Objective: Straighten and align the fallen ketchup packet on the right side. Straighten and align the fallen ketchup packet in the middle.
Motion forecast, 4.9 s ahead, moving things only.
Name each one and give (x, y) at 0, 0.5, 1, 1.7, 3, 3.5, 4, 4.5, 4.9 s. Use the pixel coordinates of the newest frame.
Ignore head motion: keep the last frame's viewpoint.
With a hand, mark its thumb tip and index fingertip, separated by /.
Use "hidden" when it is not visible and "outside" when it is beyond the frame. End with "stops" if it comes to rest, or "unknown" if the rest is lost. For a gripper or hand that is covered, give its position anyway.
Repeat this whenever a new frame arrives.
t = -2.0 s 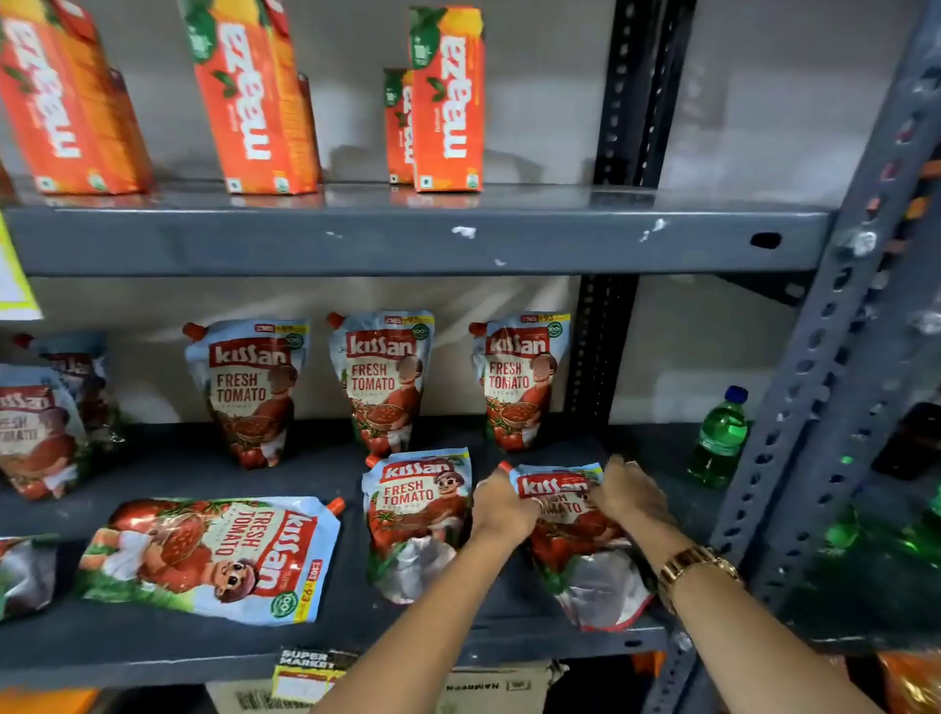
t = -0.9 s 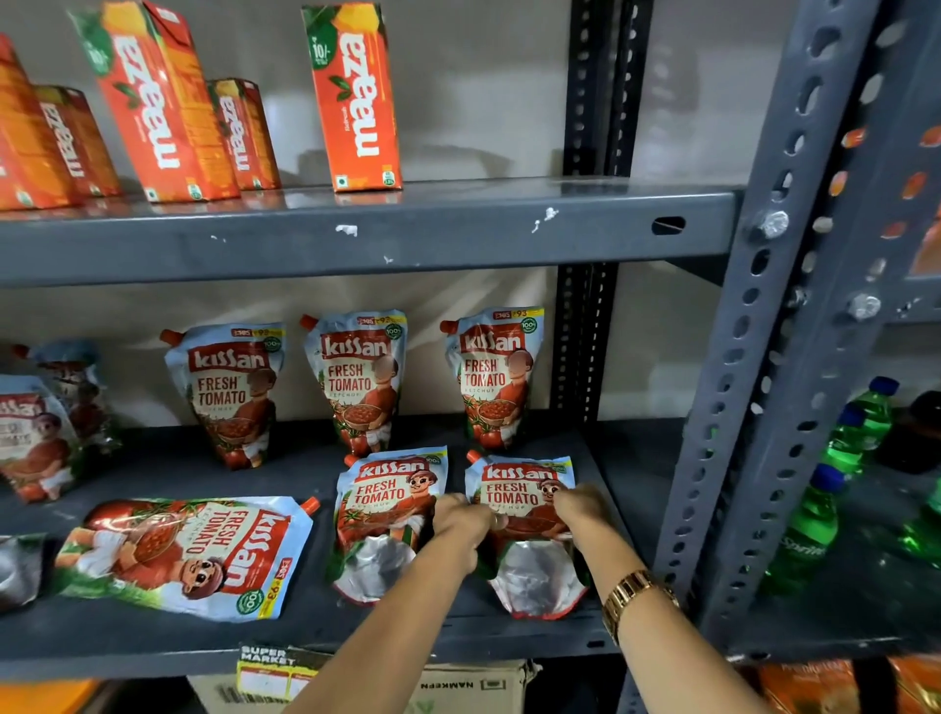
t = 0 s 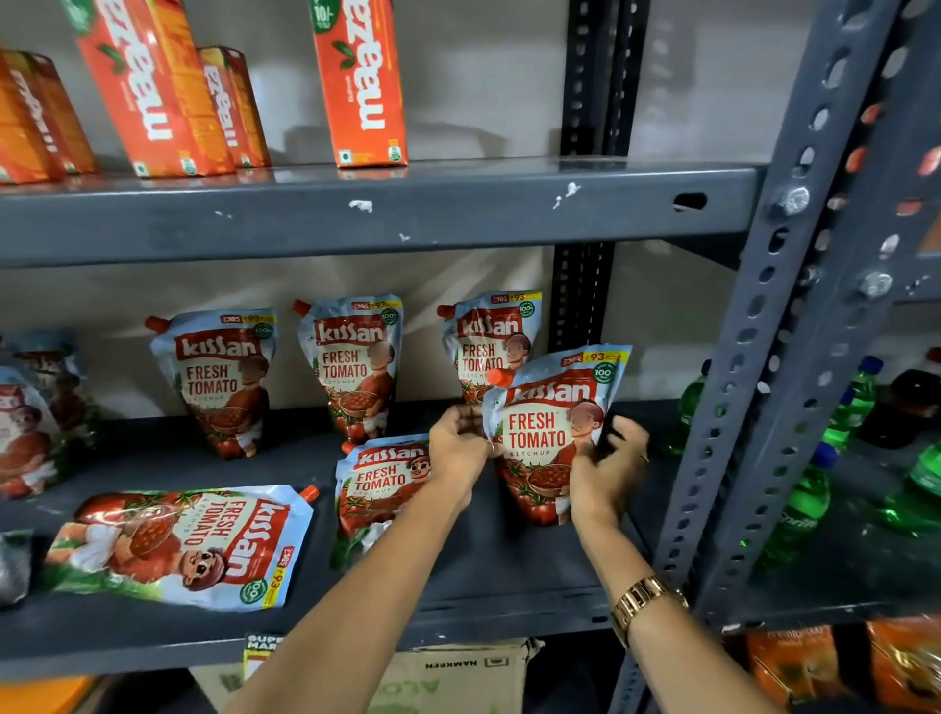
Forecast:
large Kissan ketchup pouch: (379, 493) (395, 506) (392, 505) (389, 435) (428, 439) stops
large Kissan ketchup pouch: (184, 545) (184, 545) (184, 545) (184, 545) (204, 541) (189, 547) (197, 548) (175, 558) (181, 476)
left hand: (497, 449)/(488, 414) (371, 463)/(367, 441) (355, 510)/(339, 497) (341, 480)/(343, 446) (143, 502)/(133, 478) (102, 533)/(67, 556) (131, 551)/(63, 586) (116, 577)/(54, 602) (134, 547)/(137, 538)
right hand: (589, 447)/(610, 423) (502, 464)/(505, 445) (436, 486)/(439, 485) (433, 462)/(428, 431) (226, 584)/(251, 529) (251, 570)/(255, 519) (283, 500)/(303, 481) (267, 484)/(266, 475) (230, 389)/(232, 382)

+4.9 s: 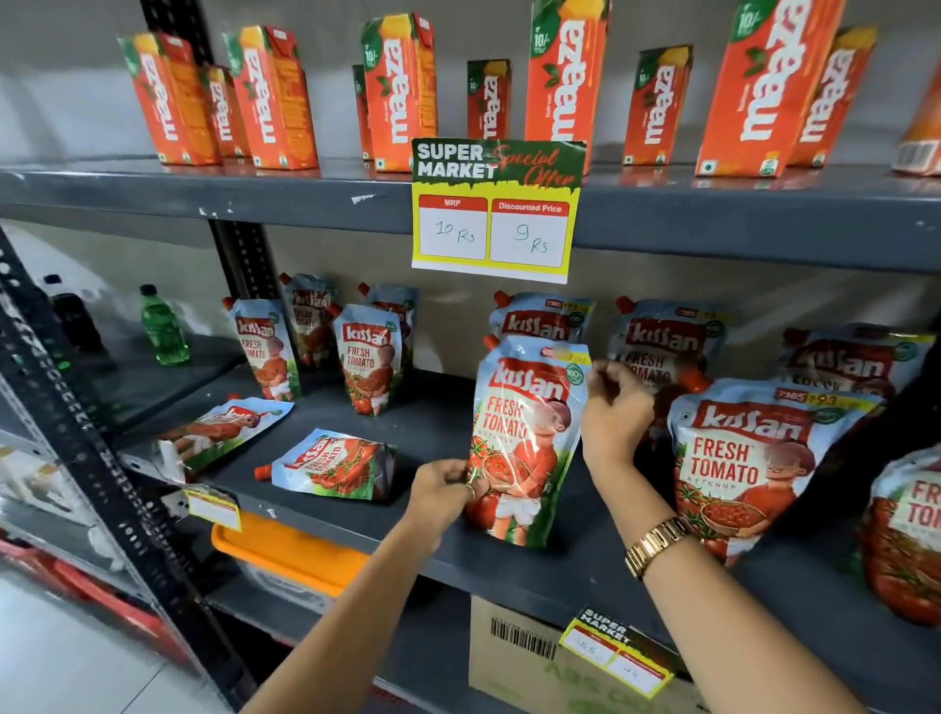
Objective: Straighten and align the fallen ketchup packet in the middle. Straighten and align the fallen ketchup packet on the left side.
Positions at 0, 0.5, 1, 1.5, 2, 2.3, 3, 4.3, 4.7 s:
large Kissan ketchup pouch: (522, 439) (543, 434) (548, 444) stops
small Kissan ketchup pouch: (332, 465) (332, 465) (332, 465) (334, 462) (326, 468) (332, 481) (363, 413) (373, 426) (373, 426)
small Kissan ketchup pouch: (221, 433) (221, 433) (221, 433) (221, 433) (221, 433) (221, 433) (221, 433) (236, 430) (243, 435)
left hand: (482, 489)/(475, 480) (514, 488)/(496, 466) (374, 449)/(374, 421) (325, 482)/(304, 466) (311, 468)/(312, 478) (322, 470)/(300, 468) (331, 428)/(324, 404) (169, 440)/(162, 425) (164, 434)/(164, 448)
right hand: (598, 374)/(595, 368) (612, 389)/(629, 374) (523, 416)/(527, 404) (410, 442)/(412, 425) (362, 453)/(359, 476) (336, 476)/(349, 493) (370, 463)/(380, 444) (260, 444)/(268, 435) (220, 437)/(244, 437)

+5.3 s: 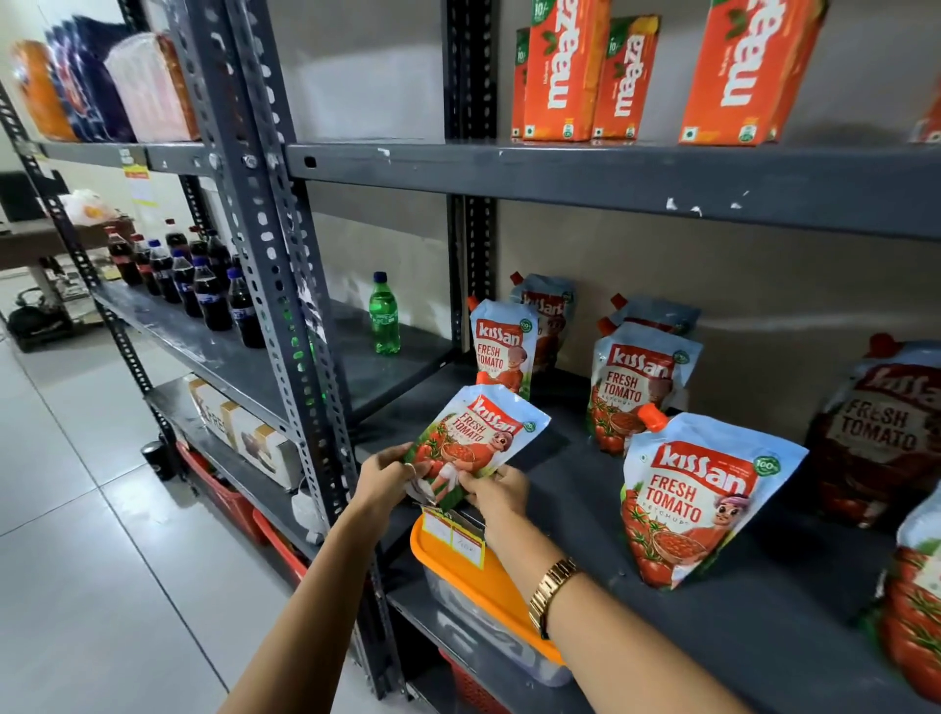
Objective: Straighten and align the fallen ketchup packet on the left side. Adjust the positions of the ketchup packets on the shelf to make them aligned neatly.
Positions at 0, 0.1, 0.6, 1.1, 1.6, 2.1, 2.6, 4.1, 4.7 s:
small Kissan ketchup pouch: (691, 496) (691, 496) (691, 496) (691, 496) (691, 496) (691, 496) (691, 496) (675, 491) (581, 451)
small Kissan ketchup pouch: (470, 439) (481, 424) (490, 421) (497, 421) (453, 396) (432, 386) stops
left hand: (425, 472)/(429, 452) (428, 466)/(432, 442) (469, 481)/(461, 447) (464, 454)/(466, 436) (426, 429)/(426, 409) (409, 417)/(406, 402) (415, 432)/(406, 427) (630, 512)/(618, 493) (535, 468)/(533, 451)
right hand: (452, 478)/(471, 469) (460, 470)/(484, 457) (506, 479)/(524, 438) (500, 474)/(521, 452) (452, 447)/(469, 430) (435, 435)/(453, 418) (475, 477)/(483, 449) (678, 555)/(702, 542) (590, 516)/(609, 489)

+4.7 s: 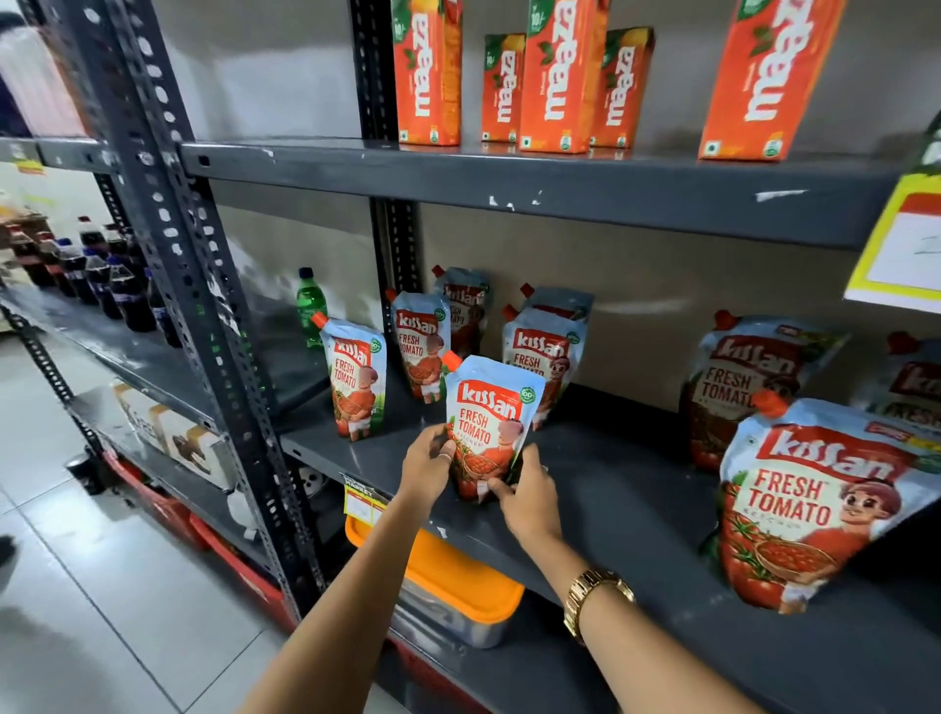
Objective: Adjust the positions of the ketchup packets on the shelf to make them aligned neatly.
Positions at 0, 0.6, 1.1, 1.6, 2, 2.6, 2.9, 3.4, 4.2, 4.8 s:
large Kissan ketchup pouch: (809, 504) (809, 504) (809, 504) (809, 504) (809, 504) (793, 500) (788, 502) (742, 501) (726, 507) (726, 507)
small Kissan ketchup pouch: (487, 425) (468, 411) (478, 427) (465, 416) stops
left hand: (446, 444)/(447, 429) (431, 431)/(433, 418) (451, 463)/(435, 448) (537, 477)/(516, 464) (657, 520)/(630, 501) (766, 543)/(705, 492) (760, 538)/(731, 518) (696, 534)/(684, 515) (689, 546)/(671, 546) (924, 604)/(907, 610)
right hand: (492, 483)/(510, 458) (476, 470)/(488, 445) (527, 509)/(523, 477) (630, 516)/(631, 494) (800, 580)/(800, 556) (855, 584)/(876, 553) (808, 569)/(839, 540) (749, 571)/(774, 569) (844, 626)/(823, 562) outside

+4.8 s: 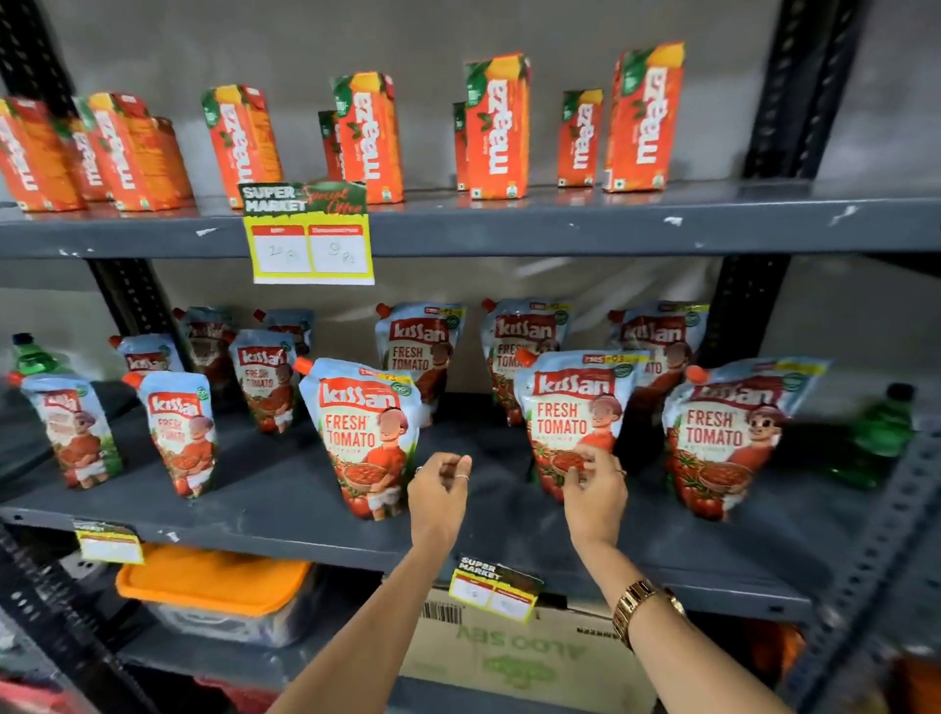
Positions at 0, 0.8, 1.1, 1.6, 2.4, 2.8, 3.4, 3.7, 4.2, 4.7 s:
large Kissan ketchup pouch: (726, 437) (726, 437) (726, 437) (726, 437) (726, 437) (726, 437) (720, 437) (716, 433) (693, 440) (677, 454)
large Kissan ketchup pouch: (573, 418) (568, 424) (559, 431) (535, 444) stops
left hand: (464, 458)/(464, 465) (547, 465)/(537, 453) (529, 473)/(524, 463) (506, 492)/(501, 489) (502, 493)/(484, 476) (546, 481)/(547, 468) (657, 474)/(640, 442) (692, 463)/(669, 443) (665, 466)/(653, 456) (652, 483)/(638, 470)
right hand: (574, 472)/(575, 451) (581, 480)/(601, 459) (567, 490)/(592, 474) (548, 507)/(568, 493) (545, 506)/(565, 488) (672, 503)/(679, 489) (723, 471)/(760, 459) (736, 463)/(744, 456) (707, 474)/(732, 463) (689, 494)/(711, 483)

